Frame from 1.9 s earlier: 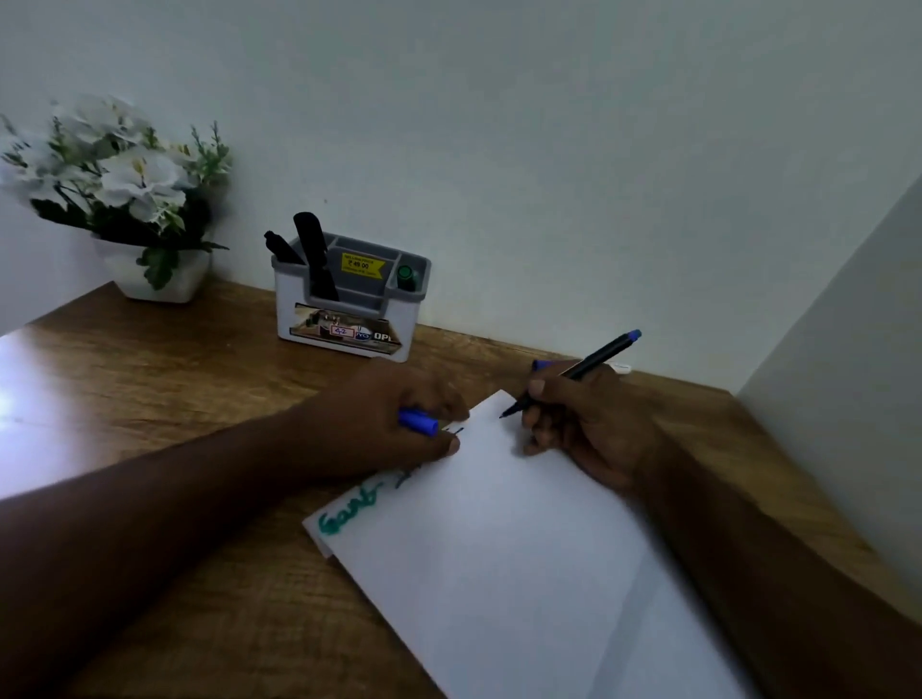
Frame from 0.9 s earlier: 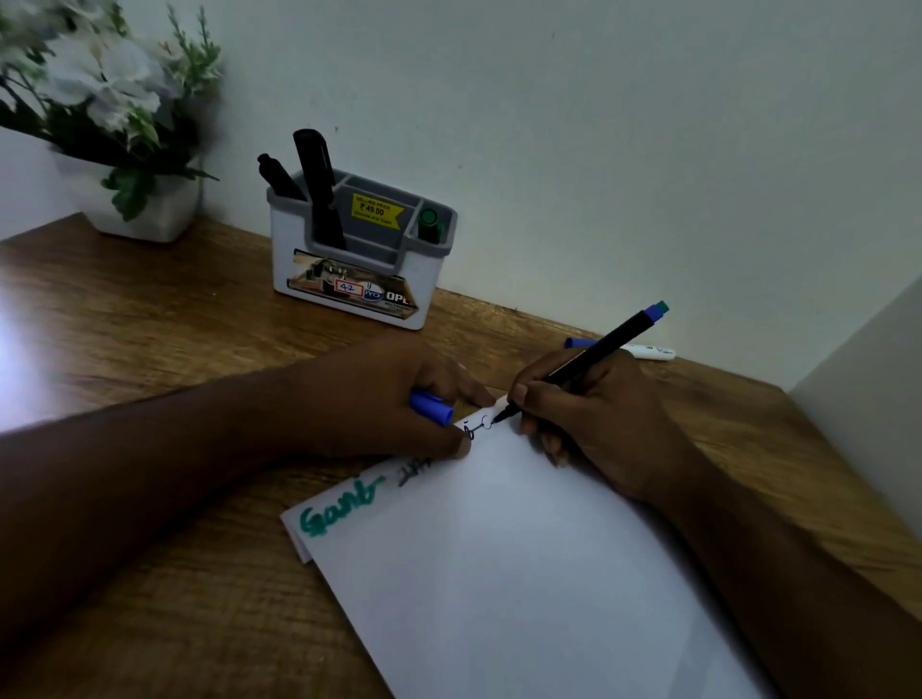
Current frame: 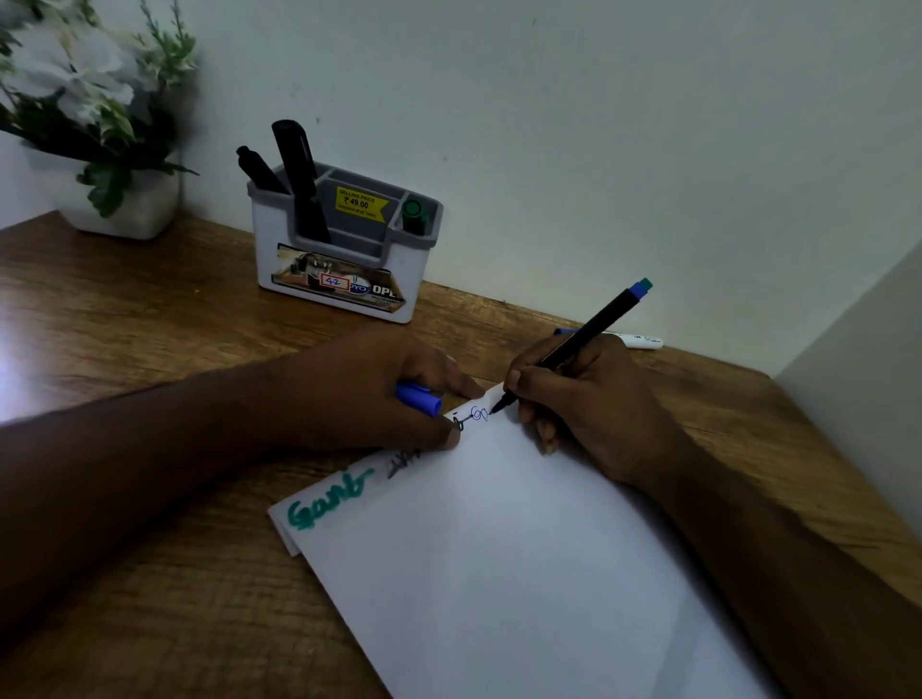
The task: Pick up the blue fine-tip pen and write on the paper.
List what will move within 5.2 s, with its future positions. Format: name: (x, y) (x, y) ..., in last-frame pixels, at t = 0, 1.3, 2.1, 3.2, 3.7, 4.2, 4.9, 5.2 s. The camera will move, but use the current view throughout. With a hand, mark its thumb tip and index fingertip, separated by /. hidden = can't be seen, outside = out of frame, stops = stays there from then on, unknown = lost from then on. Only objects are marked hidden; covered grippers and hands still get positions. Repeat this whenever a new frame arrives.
black fine-tip pen with blue end: (573, 344) (583, 342) (609, 353) (554, 370) (545, 373) (497, 359) (320, 157) (334, 196)
slim blue pen cap: (419, 398) (419, 400) (421, 396) (420, 370) (454, 373) (434, 352) (228, 124) (279, 147)
left hand: (458, 446)/(403, 426) (454, 443)/(408, 430) (478, 439)/(418, 431) (478, 395)/(468, 396) (483, 381)/(485, 374) (457, 355)/(458, 362) (273, 115)/(269, 110) (320, 139)/(307, 140)
right hand: (513, 375)/(507, 388) (526, 365)/(522, 383) (542, 345)/(522, 348) (483, 388)/(480, 358) (476, 381)/(518, 355) (518, 353)/(488, 347) (485, 383)/(483, 351) (475, 383)/(480, 363)

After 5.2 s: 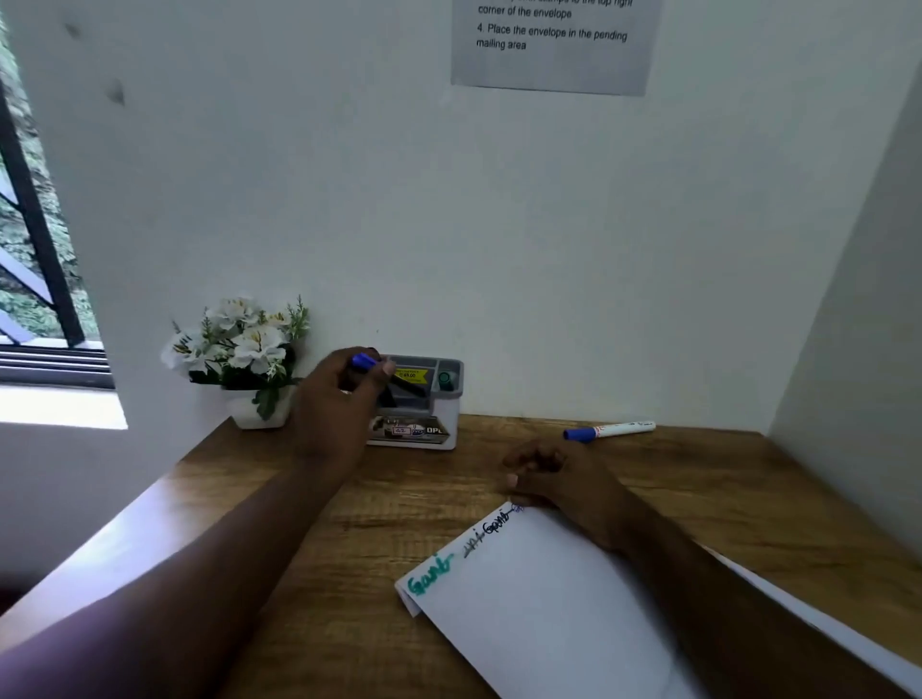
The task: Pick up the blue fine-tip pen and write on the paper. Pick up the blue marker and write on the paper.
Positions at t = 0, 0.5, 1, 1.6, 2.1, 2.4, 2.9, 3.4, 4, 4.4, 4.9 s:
slim blue pen cap: (364, 362) (402, 351) (394, 375) stops
white-barrelled blue marker: (609, 429) (609, 429) (609, 429) (593, 421) (526, 463) (526, 455) (612, 403) (592, 433) (588, 437) (588, 433) (604, 422)
thick blue marker cap: (579, 434) (579, 434) (579, 434) (565, 418) (484, 468) (490, 459) (488, 499) (488, 507) stops
left hand: (390, 360)/(382, 359) (391, 364)/(385, 326) (511, 425)/(523, 422) (563, 421)/(559, 416) (497, 469)/(508, 462) (488, 430)/(484, 472) (534, 533)/(528, 499) (534, 537)/(496, 526) (535, 538)/(487, 524) stops
right hand: (505, 482)/(506, 468) (506, 479)/(505, 466) (539, 440)/(526, 439) (554, 442)/(546, 450) (544, 421)/(528, 460) (557, 415)/(530, 446) (592, 392)/(573, 392) (552, 453)/(555, 463) (551, 463)/(554, 470) (555, 460)/(562, 472) (559, 440)/(558, 439)

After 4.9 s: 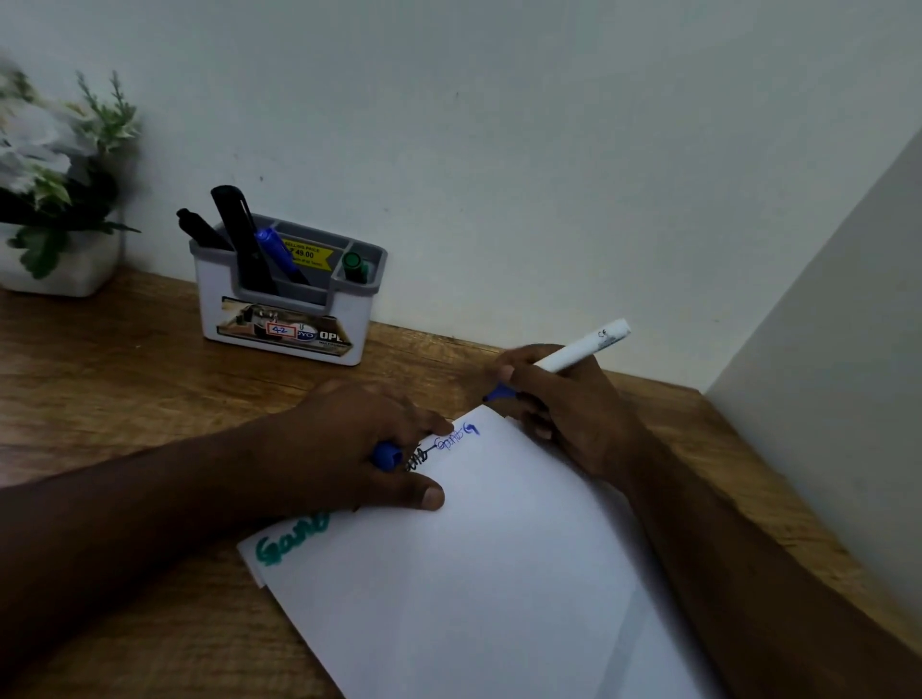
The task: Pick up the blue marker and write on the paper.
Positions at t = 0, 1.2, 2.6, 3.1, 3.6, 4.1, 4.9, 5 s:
white-barrelled blue marker: (560, 359) (535, 362) (529, 371) (544, 362) (575, 322) (496, 372) (518, 337) (511, 302)
thick blue marker cap: (386, 455) (386, 456) (387, 457) (386, 456) (398, 404) (401, 391) (467, 293) (513, 233)
left hand: (455, 509)/(378, 477) (448, 511)/(382, 478) (445, 506)/(377, 477) (453, 517)/(381, 479) (458, 423)/(445, 398) (443, 405)/(435, 399) (360, 356)/(365, 340) (350, 343)/(362, 339)
right hand: (499, 374)/(498, 373) (491, 394)/(491, 398) (484, 403)/(484, 412) (495, 386)/(493, 395) (531, 322)/(507, 325) (448, 384)/(437, 370) (491, 363)/(480, 308) (507, 381)/(476, 290)

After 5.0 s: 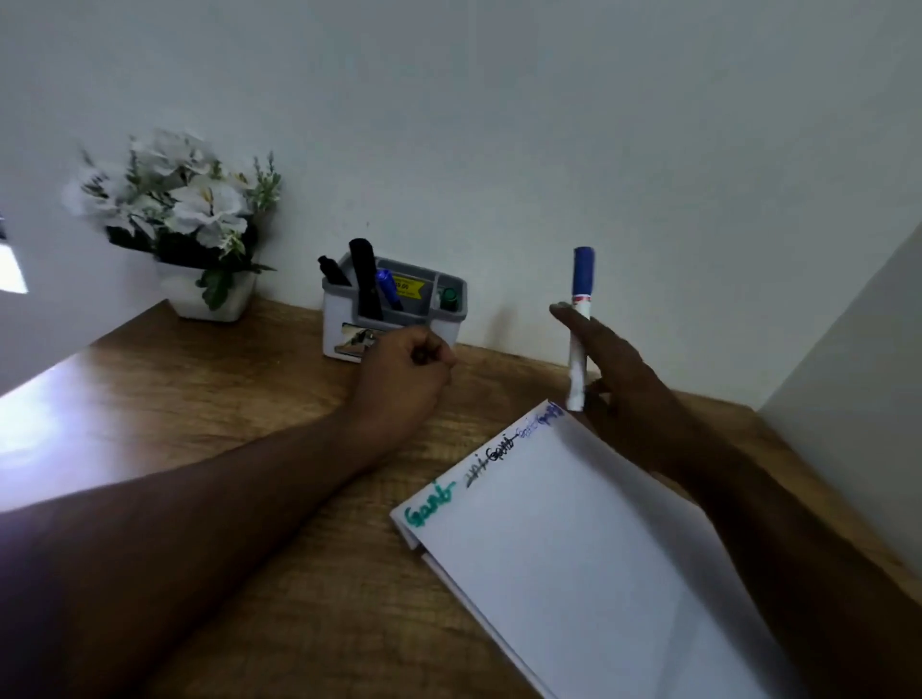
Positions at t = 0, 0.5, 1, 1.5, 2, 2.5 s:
white-barrelled blue marker: (581, 329) (507, 221) (460, 289) stops
thick blue marker cap: (583, 271) (534, 178) (464, 279) stops
left hand: (443, 362)/(454, 359) (437, 343)/(451, 354) (437, 347)/(449, 360) (462, 371)/(462, 369) (468, 384)/(468, 382) (459, 413)/(461, 409)
right hand: (575, 395)/(550, 318) (486, 247)/(541, 141) (474, 276)/(470, 240) (527, 367)/(529, 321) (500, 408)/(491, 405) (503, 419)/(501, 421)

